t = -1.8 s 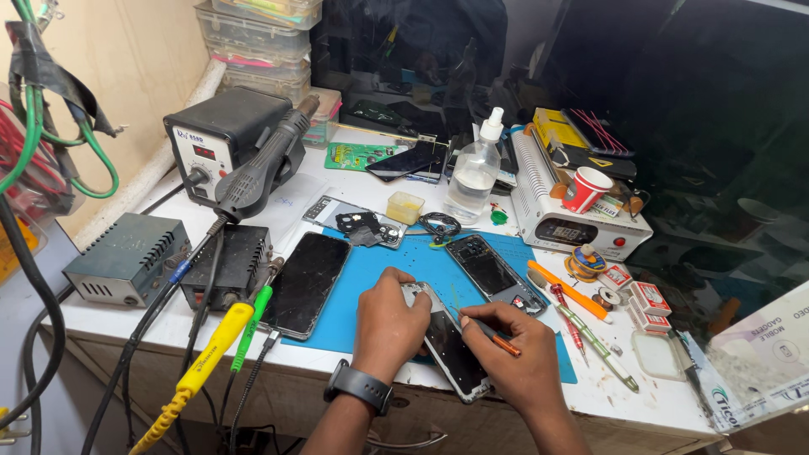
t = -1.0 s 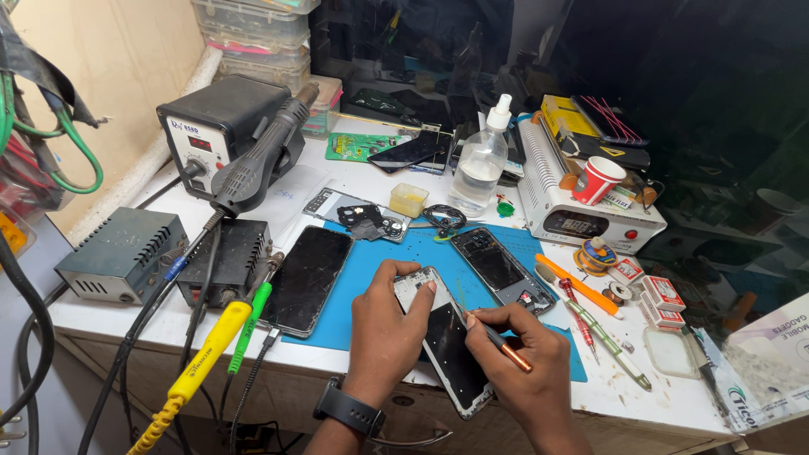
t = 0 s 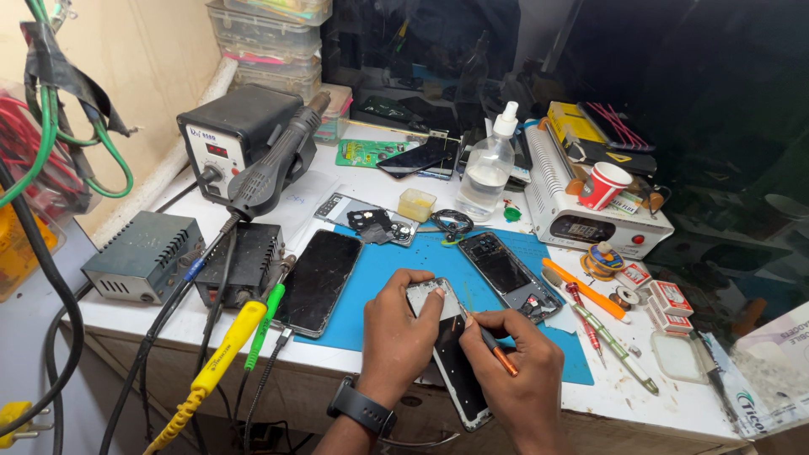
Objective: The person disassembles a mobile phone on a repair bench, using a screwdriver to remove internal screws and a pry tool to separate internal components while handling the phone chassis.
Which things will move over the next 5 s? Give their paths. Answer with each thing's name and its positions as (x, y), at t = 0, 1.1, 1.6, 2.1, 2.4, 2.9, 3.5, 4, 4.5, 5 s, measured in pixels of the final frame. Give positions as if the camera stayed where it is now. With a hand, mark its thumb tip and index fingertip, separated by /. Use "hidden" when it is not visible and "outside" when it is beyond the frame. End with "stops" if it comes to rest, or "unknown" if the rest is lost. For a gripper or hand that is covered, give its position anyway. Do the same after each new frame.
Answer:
silver and black phone chassis: (450, 353) (450, 352) (444, 343) (442, 336) (447, 344) (446, 352) (450, 343) (473, 384) (451, 346) (474, 340)
thin copper-handled pry tool: (494, 349) (485, 320) (489, 347) (487, 345) (492, 346) (491, 333) (674, 377) (564, 402) (655, 381) (527, 322)
pale green toothbrush: (614, 346) (614, 346) (614, 346) (614, 346) (614, 346) (614, 346) (629, 329) (496, 338) (605, 330) (630, 355)
left hand: (436, 292)/(427, 281) (436, 290)/(428, 280) (429, 287)/(421, 276) (426, 280)/(416, 271) (429, 286)/(422, 273) (436, 289)/(431, 278) (428, 285)/(428, 267) (451, 317)/(447, 294) (424, 284)/(419, 268) (450, 292)/(445, 268)
right hand: (468, 323)/(474, 320) (459, 302)/(465, 296) (467, 327)/(470, 311) (467, 327)/(471, 317) (471, 328)/(471, 313) (468, 317)/(470, 302) (631, 351)/(642, 342) (576, 392)/(576, 385) (635, 355)/(640, 336) (479, 304)/(482, 304)

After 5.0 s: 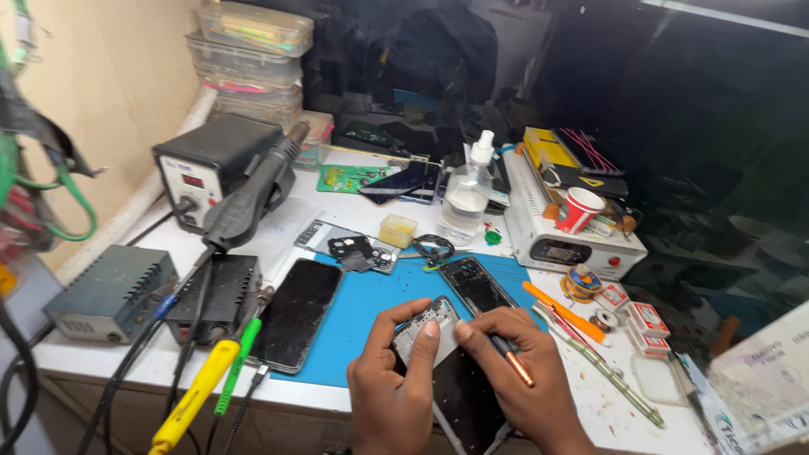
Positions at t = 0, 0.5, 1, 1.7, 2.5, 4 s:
silver and black phone chassis: (455, 377) (443, 383) (440, 382) (439, 384) (441, 386) (434, 386)
thin copper-handled pry tool: (508, 355) (507, 374) (488, 378) (486, 381) (479, 370) (459, 359)
left hand: (430, 328)/(425, 303) (418, 323)/(413, 307) (414, 327)/(407, 318) stops
right hand: (461, 338)/(464, 337) (482, 345)/(473, 334) (465, 365)/(468, 359) (463, 365)/(466, 361) (460, 359)/(462, 352) (439, 350)/(447, 341)

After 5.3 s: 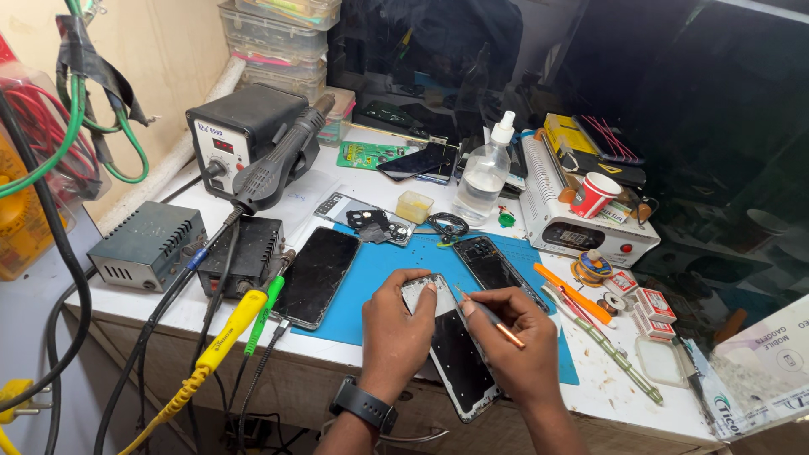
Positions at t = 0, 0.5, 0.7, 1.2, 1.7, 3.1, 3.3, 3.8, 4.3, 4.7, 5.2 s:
silver and black phone chassis: (451, 345) (452, 345) (452, 345) (450, 345) (447, 347) (402, 319) (404, 325) (404, 325) (404, 320) stops
thin copper-handled pry tool: (496, 322) (494, 320) (493, 319) (487, 317) (483, 314) (522, 342) (517, 347) (507, 348) (497, 342) (491, 333) (496, 337)
left hand: (430, 287)/(426, 277) (436, 287)/(430, 276) (435, 289)/(430, 279) (435, 289)/(429, 278) (431, 287)/(427, 275) (454, 300)/(428, 274) (448, 303)/(430, 276) stops
right hand: (474, 306)/(473, 299) (473, 304)/(471, 300) (472, 302)/(472, 300) (468, 298)/(471, 303) (461, 295)/(461, 297) (502, 326)/(499, 314) (494, 334)/(494, 329) (486, 336)/(487, 335) (476, 329)/(479, 322) (473, 326)/(477, 322) (471, 324)/(474, 317)

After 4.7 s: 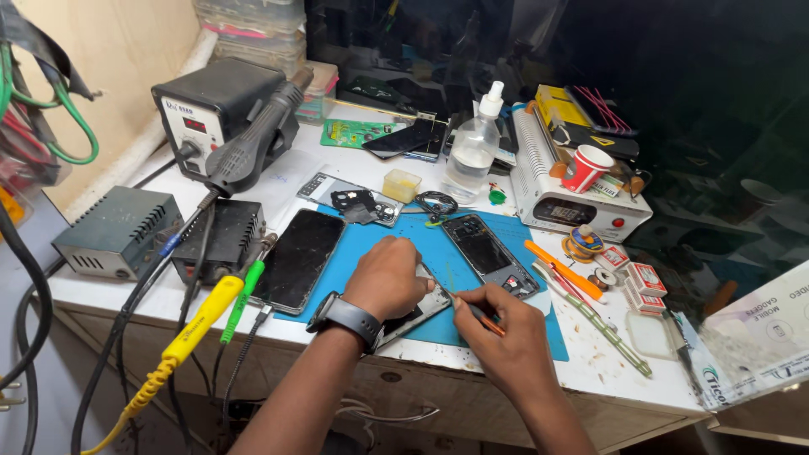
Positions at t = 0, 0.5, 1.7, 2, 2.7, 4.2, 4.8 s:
thin copper-handled pry tool: (480, 316) (486, 320) (472, 309) (475, 308) (458, 297) (480, 315) (473, 308)
left hand: (433, 287)/(416, 265) (432, 288)/(414, 265) (424, 337)/(404, 272) stops
right hand: (463, 310)/(466, 305) (460, 307)/(463, 300) (448, 295)/(452, 294) (451, 295)/(456, 297) (437, 287)/(444, 284) (457, 302)/(463, 302) (450, 295)/(456, 297)

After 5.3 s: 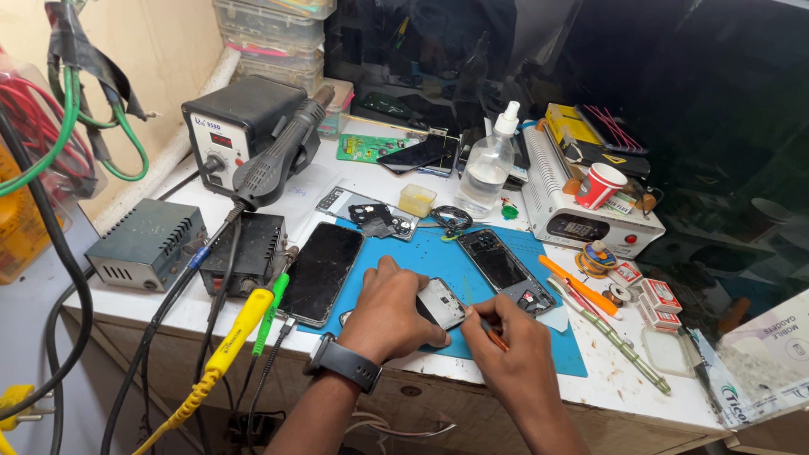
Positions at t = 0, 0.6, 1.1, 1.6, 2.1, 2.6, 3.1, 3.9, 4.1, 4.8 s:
thin copper-handled pry tool: (489, 332) (494, 331) (497, 332) (493, 333) (493, 335) (477, 317) (482, 313) (484, 318) (481, 317) (473, 319)
right hand: (469, 314)/(476, 315) (474, 314)/(478, 315) (476, 315)/(480, 317) (475, 317)/(480, 319) (473, 319)/(477, 321) (457, 301)/(466, 303) (459, 298)/(465, 295) (462, 307)/(466, 304) (459, 307)/(466, 303) (454, 304)/(465, 301)

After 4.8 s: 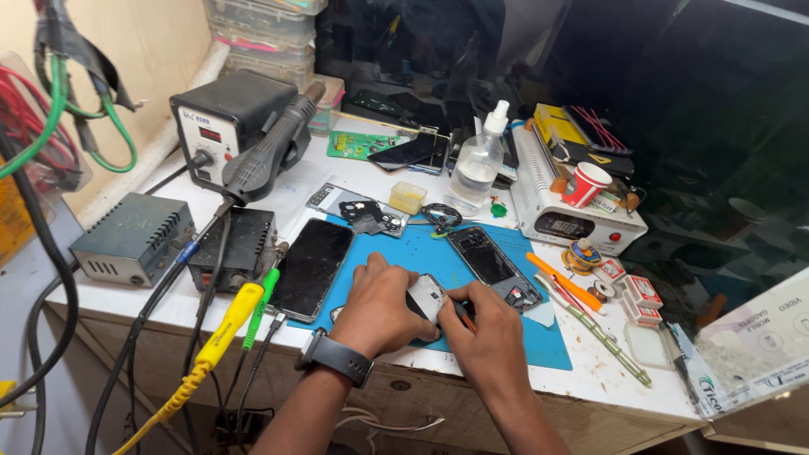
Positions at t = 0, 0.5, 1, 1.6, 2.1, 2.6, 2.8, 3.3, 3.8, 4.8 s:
silver and black phone chassis: (394, 311) (394, 311) (394, 311) (396, 310) (396, 312) (397, 311) (397, 311) (396, 310) (401, 310) (412, 307)
thin copper-handled pry tool: (463, 313) (465, 299) (463, 297) (462, 297) (466, 297) (472, 295) (468, 299) (468, 297) (500, 287) (516, 347)
pale green toothbrush: (603, 337) (603, 337) (603, 337) (603, 337) (603, 337) (603, 337) (603, 337) (603, 337) (603, 337) (464, 306)
left hand: (432, 336)/(411, 277) (433, 338)/(411, 280) (434, 339)/(412, 279) (434, 339)/(410, 280) (433, 337)/(411, 279) (433, 339)/(411, 278) (434, 339)/(412, 279) (434, 338)/(411, 276) (433, 342)/(409, 275) (442, 338)/(409, 231)
right hand: (444, 299)/(455, 296) (442, 289)/(449, 287) (438, 287)/(442, 286) (441, 287)/(447, 289) (444, 284)/(447, 285) (446, 287)/(446, 285) (447, 290)/(447, 289) (444, 287)/(450, 288) (471, 268)/(460, 265) (506, 327)/(505, 311)

